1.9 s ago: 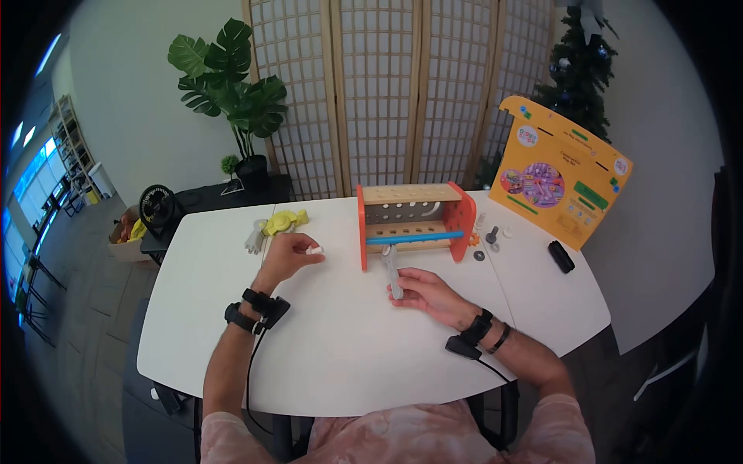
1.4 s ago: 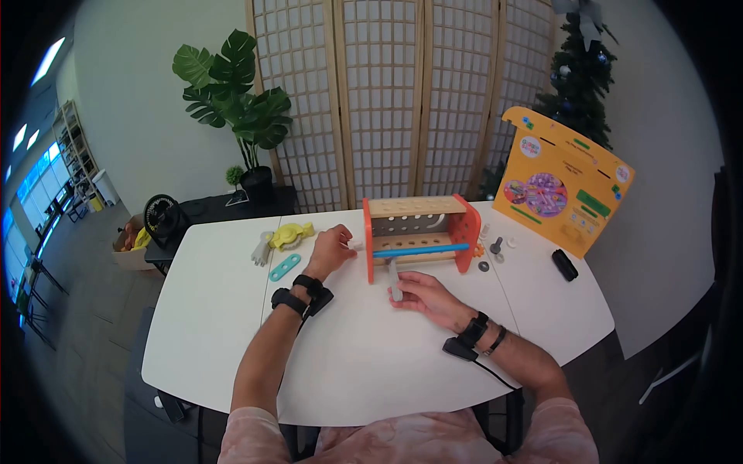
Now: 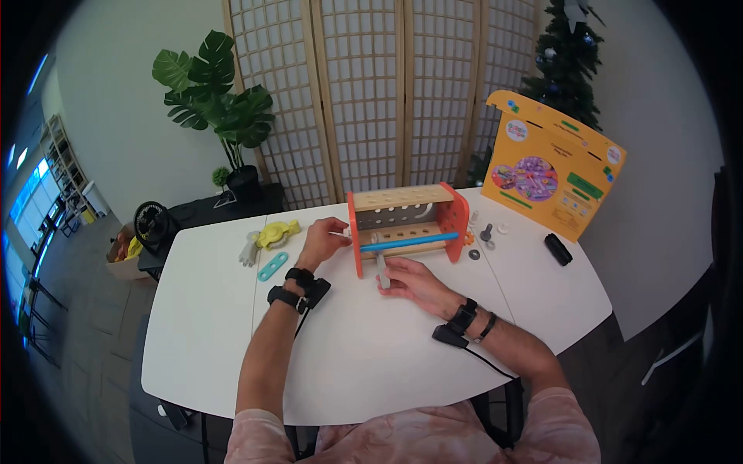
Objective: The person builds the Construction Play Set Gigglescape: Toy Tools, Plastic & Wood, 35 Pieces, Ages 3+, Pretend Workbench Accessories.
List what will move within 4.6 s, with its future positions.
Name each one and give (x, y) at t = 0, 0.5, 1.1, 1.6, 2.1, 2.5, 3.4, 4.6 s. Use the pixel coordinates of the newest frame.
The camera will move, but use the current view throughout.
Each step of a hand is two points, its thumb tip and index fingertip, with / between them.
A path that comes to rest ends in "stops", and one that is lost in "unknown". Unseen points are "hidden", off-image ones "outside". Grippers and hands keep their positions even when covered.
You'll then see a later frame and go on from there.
gray toy wrench: (381, 264) (370, 255) (366, 255) (366, 257) (368, 259) stops
right hand: (388, 266)/(380, 264) (371, 251)/(365, 245) (368, 250)/(362, 246) (368, 252)/(364, 249) (369, 255)/(364, 251) (370, 254)/(365, 250) (370, 258)/(365, 255) (370, 261)/(364, 258)

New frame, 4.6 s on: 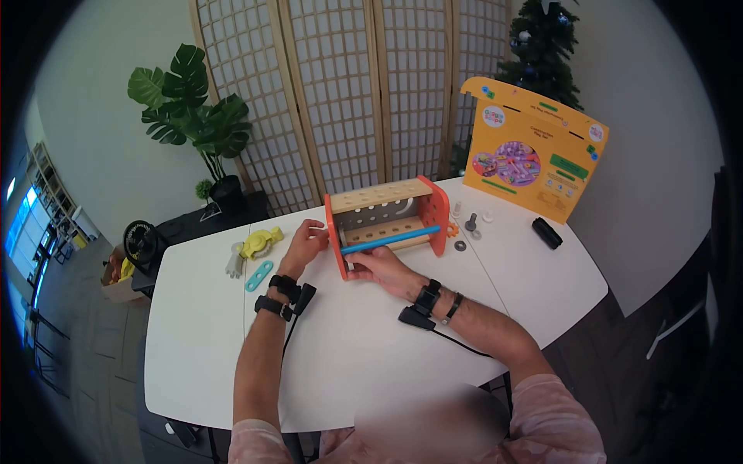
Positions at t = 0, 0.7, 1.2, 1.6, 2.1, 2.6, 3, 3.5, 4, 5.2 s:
gray toy wrench: (347, 258) (347, 259) (347, 260) (346, 260) (349, 270) (362, 298) (360, 295) (372, 281) (382, 264) (371, 253)
left hand: (327, 239)/(324, 224) (328, 235)/(329, 232) (328, 237)/(329, 234) (329, 236)/(329, 234) (327, 238)/(328, 234) (317, 240)/(317, 230) (304, 219)/(305, 216) (321, 214)/(332, 238) (385, 277)/(377, 266) (367, 261)/(365, 255)
right hand: (349, 254)/(344, 252) (348, 253)/(344, 253) (348, 253)/(345, 253) (348, 256)/(343, 255) (353, 275)/(347, 268) (379, 307)/(365, 294) (379, 308)/(365, 301) (380, 297)/(370, 293) (388, 275)/(376, 276) (425, 279)/(422, 277)

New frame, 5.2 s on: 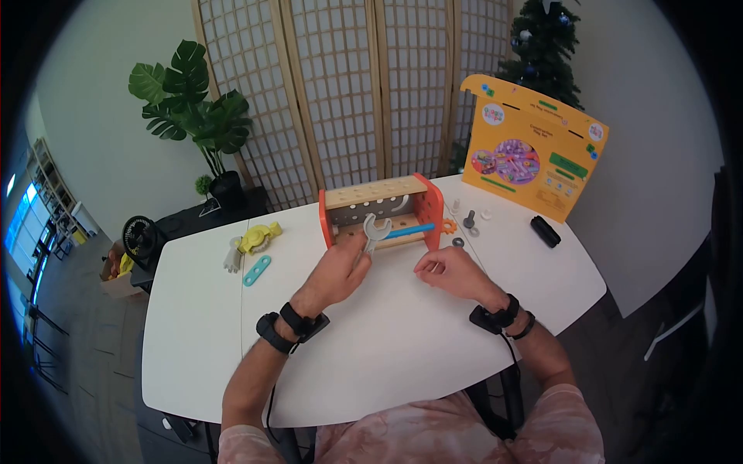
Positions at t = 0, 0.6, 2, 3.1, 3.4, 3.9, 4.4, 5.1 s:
gray toy wrench: (369, 246) (363, 251) (381, 276) (373, 267) (370, 268) (374, 264) (375, 258) (372, 246)
dark gray toy nut: (457, 242) (458, 249) (393, 243) (375, 234) (372, 237) (373, 232) (374, 228) (368, 223)
dark gray toy bolt: (469, 220) (469, 220) (469, 220) (469, 220) (462, 208) (448, 186) (404, 180) (385, 169)
left hand: (365, 254)/(363, 248) (359, 261)/(355, 256) (382, 285)/(387, 276) (374, 273)/(371, 273) (373, 273)/(369, 275) (376, 266)/(373, 270) (378, 260)/(376, 264) (373, 249)/(381, 249)
right hand: (423, 272)/(420, 270) (463, 252)/(458, 248) (404, 256)/(402, 241) (478, 212)/(469, 206) (471, 215)/(469, 215) (453, 192)/(446, 181) (409, 184)/(402, 170) (385, 176)/(381, 164)

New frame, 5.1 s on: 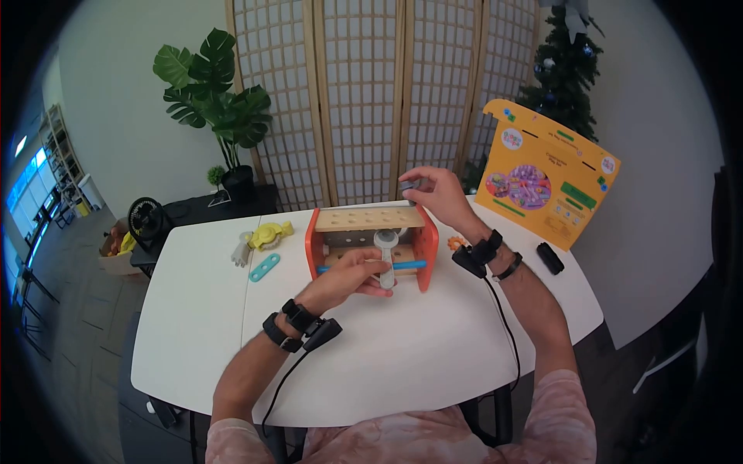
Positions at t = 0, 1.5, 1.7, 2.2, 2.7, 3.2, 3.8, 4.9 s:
gray toy wrench: (387, 259) (387, 250) stops
dark gray toy bolt: (407, 186) (382, 202) (382, 202) (381, 204) (384, 207) (381, 210) hidden hidden
left hand: (388, 261)/(394, 262) (387, 250)/(390, 253) (387, 248)/(390, 253) (388, 241)/(392, 244) stops
right hand: (406, 192)/(403, 180) (382, 208)/(387, 199) (382, 207)/(387, 199) (382, 208)/(386, 201) (381, 203)/(384, 198) (378, 205)/(388, 207) stops

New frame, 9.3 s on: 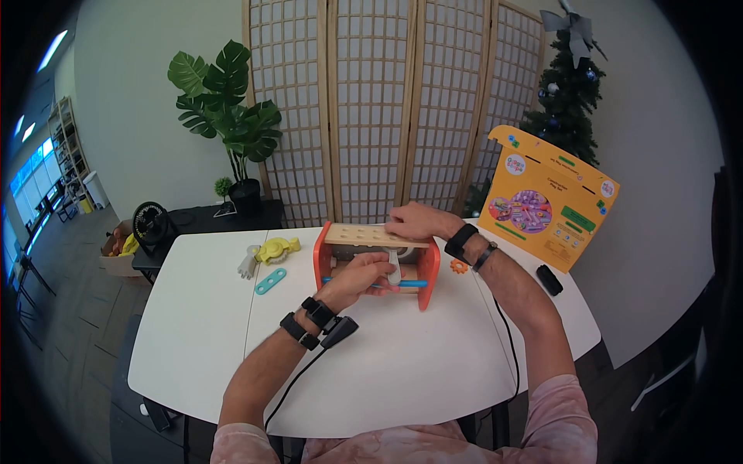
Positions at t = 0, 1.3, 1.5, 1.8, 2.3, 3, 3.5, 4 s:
gray toy wrench: (394, 264) (394, 264) (394, 270) (379, 298) (316, 235) (311, 240) (316, 250) (318, 251)
left hand: (394, 264)/(399, 262) (395, 264)/(399, 261) (394, 272)/(399, 271) (373, 298)/(381, 302) (339, 248)/(329, 238) (325, 249)/(321, 235) stops
right hand: (386, 225)/(396, 226) (388, 227)/(398, 229) (389, 229)/(404, 224) (413, 256)/(432, 238) (429, 256)/(430, 244) (429, 248)/(425, 239) (428, 246)/(423, 239) (427, 239)/(422, 234)

